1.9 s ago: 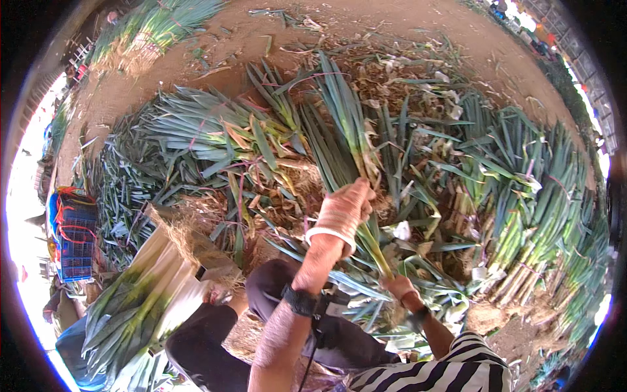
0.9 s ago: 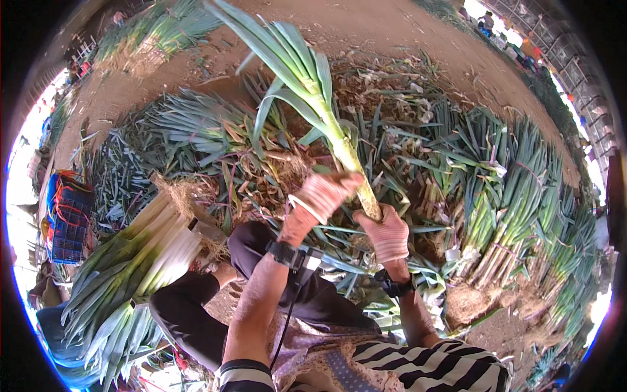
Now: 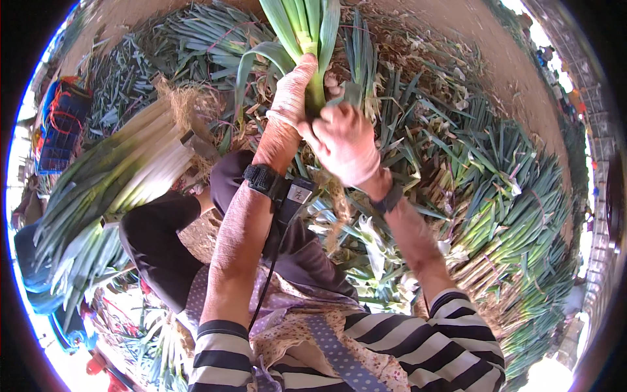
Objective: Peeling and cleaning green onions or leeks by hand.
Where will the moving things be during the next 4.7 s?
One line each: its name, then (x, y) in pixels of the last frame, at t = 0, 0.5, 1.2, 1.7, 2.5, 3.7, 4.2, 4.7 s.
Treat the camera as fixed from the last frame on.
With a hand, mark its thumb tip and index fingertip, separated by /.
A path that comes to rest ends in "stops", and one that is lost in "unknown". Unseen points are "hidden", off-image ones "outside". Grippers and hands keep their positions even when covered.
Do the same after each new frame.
large leek: (315, 93) (312, 97) (300, 97) (303, 83) (278, 108) (279, 97) (279, 104) (295, 106)
left hand: (310, 57)/(324, 66) (299, 47)/(320, 61) (267, 37)/(298, 47) (258, 40)/(309, 49) (215, 44)/(265, 52) (204, 63)/(248, 61) (210, 66)/(248, 61) (229, 61)/(272, 63)
right hand: (304, 133)/(324, 137) (327, 150)/(346, 124) (377, 279)/(379, 268) (351, 175)/(348, 171) (361, 205)/(357, 203) (376, 233)/(393, 207) (363, 230)/(372, 220) (426, 272)/(431, 267)

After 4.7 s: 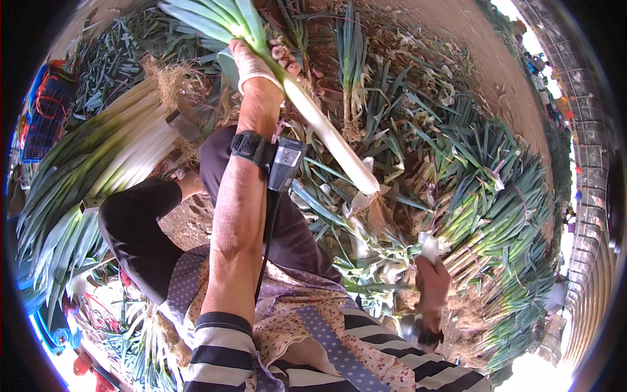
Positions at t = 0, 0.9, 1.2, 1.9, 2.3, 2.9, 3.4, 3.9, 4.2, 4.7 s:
large leek: (292, 88) (320, 69) (326, 73) (313, 72) (296, 77) (304, 78) (300, 85) (307, 102) (303, 101) (280, 90)
left hand: (229, 39)/(273, 44) (308, 38)/(321, 42) (316, 47)/(324, 47) (328, 82)/(338, 80) (356, 156)/(368, 147) (300, 35)/(316, 51) (296, 35)/(311, 51) (292, 38)/(309, 55) (284, 38)/(300, 54) (253, 31)/(260, 44)
right hand: (415, 262)/(420, 257) (349, 168)/(364, 158) (352, 169)/(370, 160) (352, 201)/(352, 188) (333, 198)/(332, 186) (327, 173)/(360, 139) (317, 150)/(321, 149) (364, 233)/(364, 231) (378, 277)/(379, 270) (368, 226)/(401, 187)

